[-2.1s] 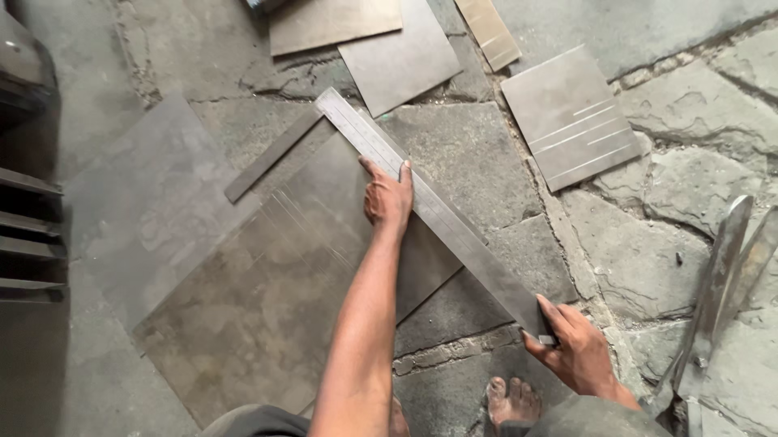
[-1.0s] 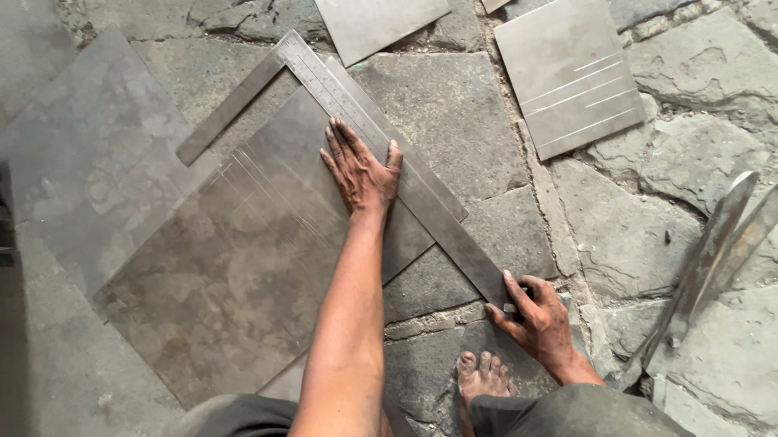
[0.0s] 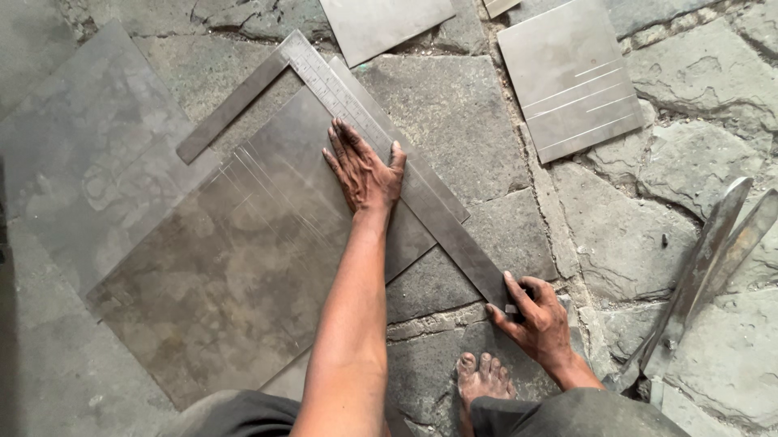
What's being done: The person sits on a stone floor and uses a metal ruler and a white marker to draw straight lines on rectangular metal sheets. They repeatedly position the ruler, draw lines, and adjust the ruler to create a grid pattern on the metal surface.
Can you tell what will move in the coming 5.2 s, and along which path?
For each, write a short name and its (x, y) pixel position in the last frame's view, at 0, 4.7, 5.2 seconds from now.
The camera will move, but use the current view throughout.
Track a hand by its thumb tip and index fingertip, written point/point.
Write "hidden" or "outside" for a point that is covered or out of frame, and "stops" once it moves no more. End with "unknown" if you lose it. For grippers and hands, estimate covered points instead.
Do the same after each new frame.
L-shaped steel ruler: (393, 169) (426, 150) (424, 156)
left hand: (397, 144)/(339, 121) (425, 154)/(363, 98) (423, 160)/(363, 106)

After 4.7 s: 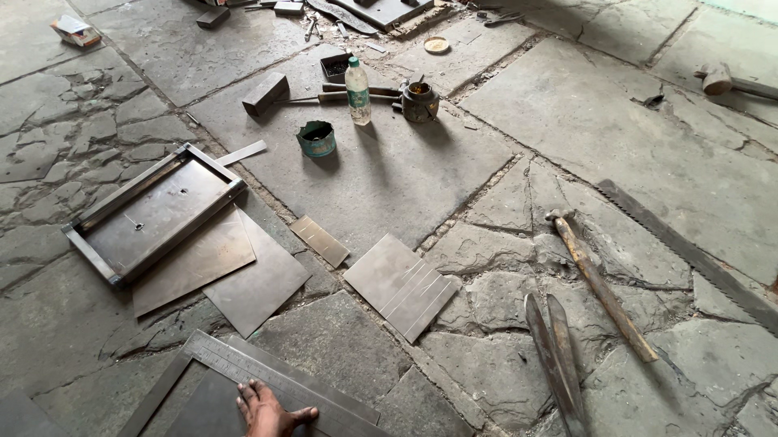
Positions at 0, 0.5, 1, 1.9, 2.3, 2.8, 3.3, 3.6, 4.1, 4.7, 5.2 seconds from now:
L-shaped steel ruler: (316, 408) (316, 414) (318, 401) (310, 410) (307, 410) (314, 414) (316, 429) (313, 419) (313, 414) (308, 417) (320, 421)
small white-tipped marker: hidden hidden hidden outside outside (368, 431) (287, 370) (257, 358) (251, 362) outside (260, 360)
left hand: (316, 411)/(248, 382) (316, 418)/(249, 389) (308, 395)/(261, 372) (328, 419)/(258, 383) (325, 422)/(255, 388) (323, 421)/(255, 389) (314, 431)/(254, 389) (315, 425)/(259, 386) (317, 426)/(265, 385) (319, 432)/(261, 392) (326, 433)/(271, 391)

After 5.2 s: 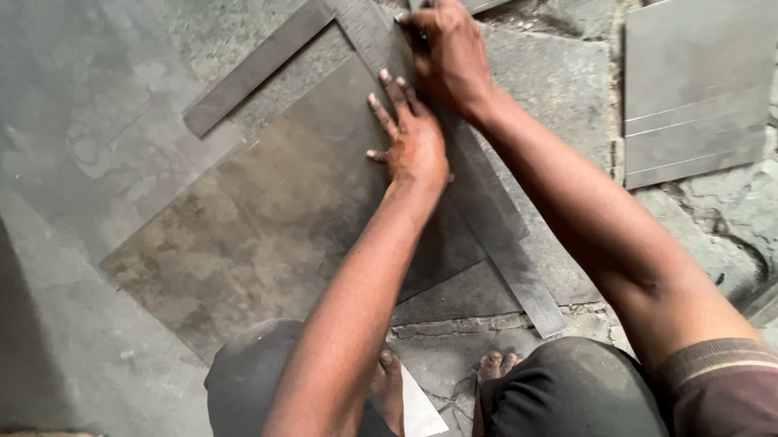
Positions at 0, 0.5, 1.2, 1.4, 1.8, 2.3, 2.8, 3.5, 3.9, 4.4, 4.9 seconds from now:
L-shaped steel ruler: (450, 158) (443, 156) (409, 162) (322, 157) (223, 177) (219, 159) (220, 160) (225, 159) stops
small white-tipped marker: (401, 19) (515, 236) (528, 237) (533, 237) (542, 237) (427, 140) (387, 109) (362, 73) (362, 73) (354, 75) (356, 77)
left hand: (449, 172)/(401, 78) (443, 162)/(389, 68) (391, 138)/(330, 107) (348, 180)/(322, 141) (266, 174)/(238, 135) (270, 149)/(231, 122) (269, 153)/(232, 128) stops
right hand: (410, 35)/(405, 20) (532, 253)/(513, 233) (470, 345)/(478, 293) (458, 357)/(448, 317) (542, 263)/(539, 235) (439, 152)/(429, 132) (395, 114)/(385, 102) (363, 77)/(370, 69) (363, 72)/(370, 71) (356, 76)/(359, 72) (357, 77)/(364, 69)

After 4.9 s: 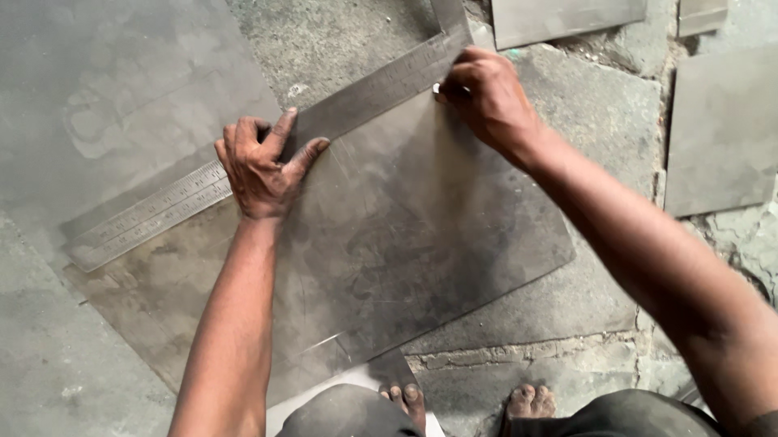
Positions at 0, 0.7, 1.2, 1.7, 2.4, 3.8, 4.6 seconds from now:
L-shaped steel ruler: (280, 143) (332, 227) (377, 277) (383, 282) (385, 281) (379, 286) (446, 240)
small white-tipped marker: (438, 89) (561, 329) (544, 302) (539, 265) (521, 240) hidden hidden
left hand: (328, 144)/(293, 113) (373, 227)/(342, 191) (410, 282)/(390, 251) (412, 288)/(393, 256) (414, 289)/(394, 258) (417, 281)/(393, 252) (445, 161)/(410, 159)
right hand: (440, 88)/(447, 83) (559, 327)/(560, 320) (546, 308)/(543, 302) (541, 266)/(541, 262) (526, 243)/(526, 239) (517, 333)/(514, 325) (489, 424)/(542, 354)

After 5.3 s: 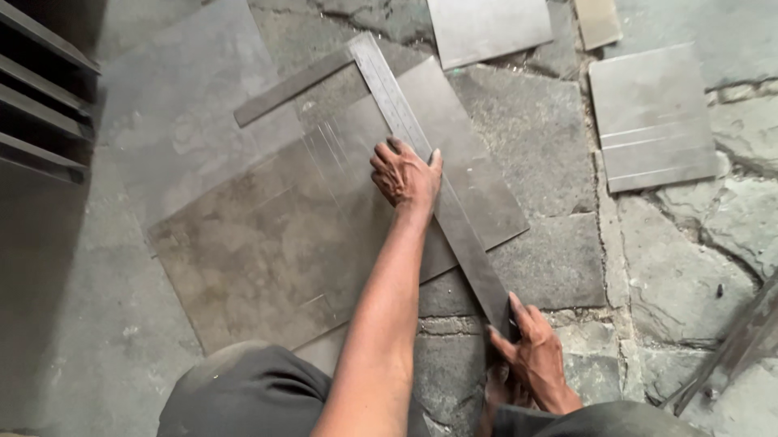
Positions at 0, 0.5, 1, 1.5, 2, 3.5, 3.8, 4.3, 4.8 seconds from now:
L-shaped steel ruler: (432, 188) (419, 167) (426, 171) (428, 177) (423, 175) (424, 159) stops
left hand: (438, 153)/(388, 139) (425, 147)/(388, 116) (426, 146)/(392, 115) (427, 145)/(386, 116) (428, 145)/(385, 115) (435, 166)/(396, 111) (421, 187)/(398, 105) stops
right hand: (493, 332)/(513, 290) (481, 313)/(504, 282) (479, 312)/(502, 280) (483, 312)/(505, 282) (482, 309)/(503, 281) (481, 304)/(502, 277) (480, 303)/(503, 275) (486, 306)/(506, 281) (489, 307)/(509, 280)

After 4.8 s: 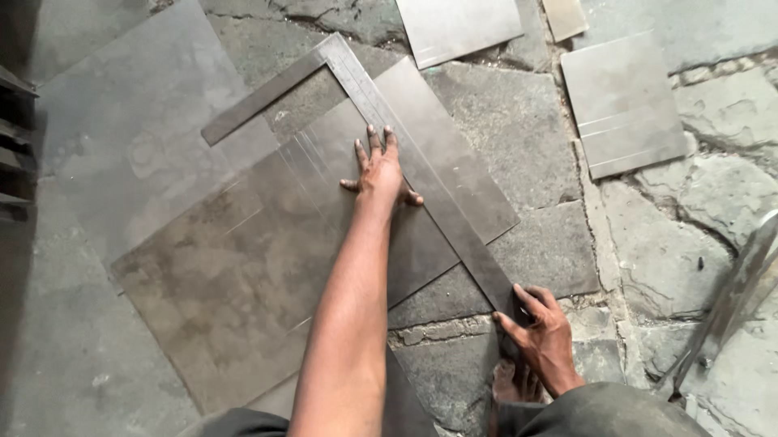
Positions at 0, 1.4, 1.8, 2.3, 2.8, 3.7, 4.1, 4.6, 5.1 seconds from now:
L-shaped steel ruler: (419, 177) (412, 165) (420, 174) (422, 176) (423, 172) (392, 153) (396, 154) (395, 153) (403, 161)
small white-tipped marker: hidden (372, 75) (470, 209) (407, 108) (432, 149) hidden hidden hidden hidden
left hand: (422, 205)/(387, 126) (422, 188)/(387, 120) (430, 196)/(389, 125) (428, 188)/(396, 131) (428, 189)/(394, 130) (419, 168)/(373, 140) (421, 169)/(381, 139) (420, 169)/(383, 139) (432, 188)/(386, 140)
right hand: (500, 315)/(517, 285) (391, 86)/(384, 76) (496, 194)/(480, 205) (423, 120)/(412, 111) (459, 129)/(446, 156) (464, 283)/(481, 251) stops

